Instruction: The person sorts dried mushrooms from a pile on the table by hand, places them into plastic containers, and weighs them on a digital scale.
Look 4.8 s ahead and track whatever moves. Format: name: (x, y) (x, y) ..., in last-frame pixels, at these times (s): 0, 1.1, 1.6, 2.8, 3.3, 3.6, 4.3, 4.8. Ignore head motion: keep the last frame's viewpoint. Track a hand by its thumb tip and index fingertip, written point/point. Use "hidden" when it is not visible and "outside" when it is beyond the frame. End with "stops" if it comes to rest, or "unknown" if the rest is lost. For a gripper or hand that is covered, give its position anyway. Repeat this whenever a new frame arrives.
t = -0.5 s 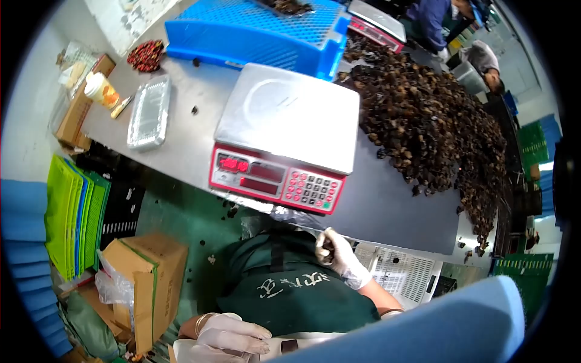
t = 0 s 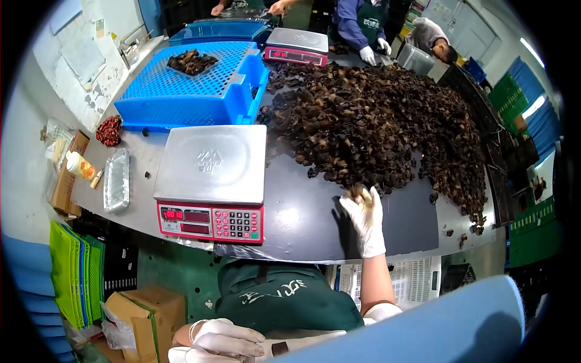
small dark mushroom piece: hidden (388, 185) (426, 223) hidden hidden hidden hidden hidden
black mushroom piece: hidden hidden (350, 182) (350, 182) (345, 181) (342, 181) (441, 233) (414, 246)
left hand: outside/(245, 355) (204, 262)/(246, 240) (264, 245)/(301, 230) (298, 198)/(323, 188) (281, 210)/(305, 201) (269, 219)/(294, 209) (266, 231)/(288, 225) (267, 236)/(287, 231)
right hand: (372, 188)/(359, 185) (387, 196)/(390, 188) (370, 198)/(372, 190) (442, 253)/(439, 254) (332, 181)/(337, 171) (343, 186)/(343, 178) (439, 215)/(436, 212) (336, 200)/(342, 185)

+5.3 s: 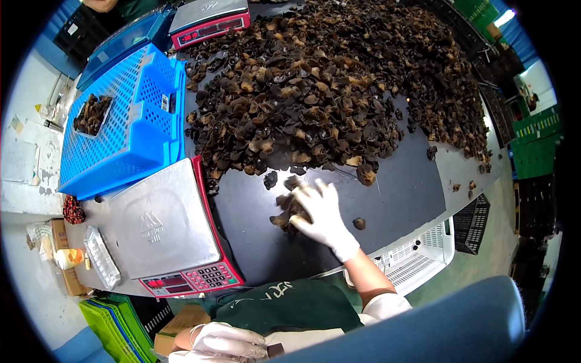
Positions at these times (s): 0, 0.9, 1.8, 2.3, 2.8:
bunch of dried mushrooms: (290, 211) (296, 246) stops
left hand: (225, 351)/(240, 342) (228, 345)/(242, 338) (235, 359)/(248, 354) (237, 360)/(247, 355) (239, 362)/(250, 359)
right hand: (295, 218)/(297, 191) (303, 237)/(299, 232) (307, 204)/(304, 202) (366, 210)/(367, 206) (310, 215)/(305, 207)

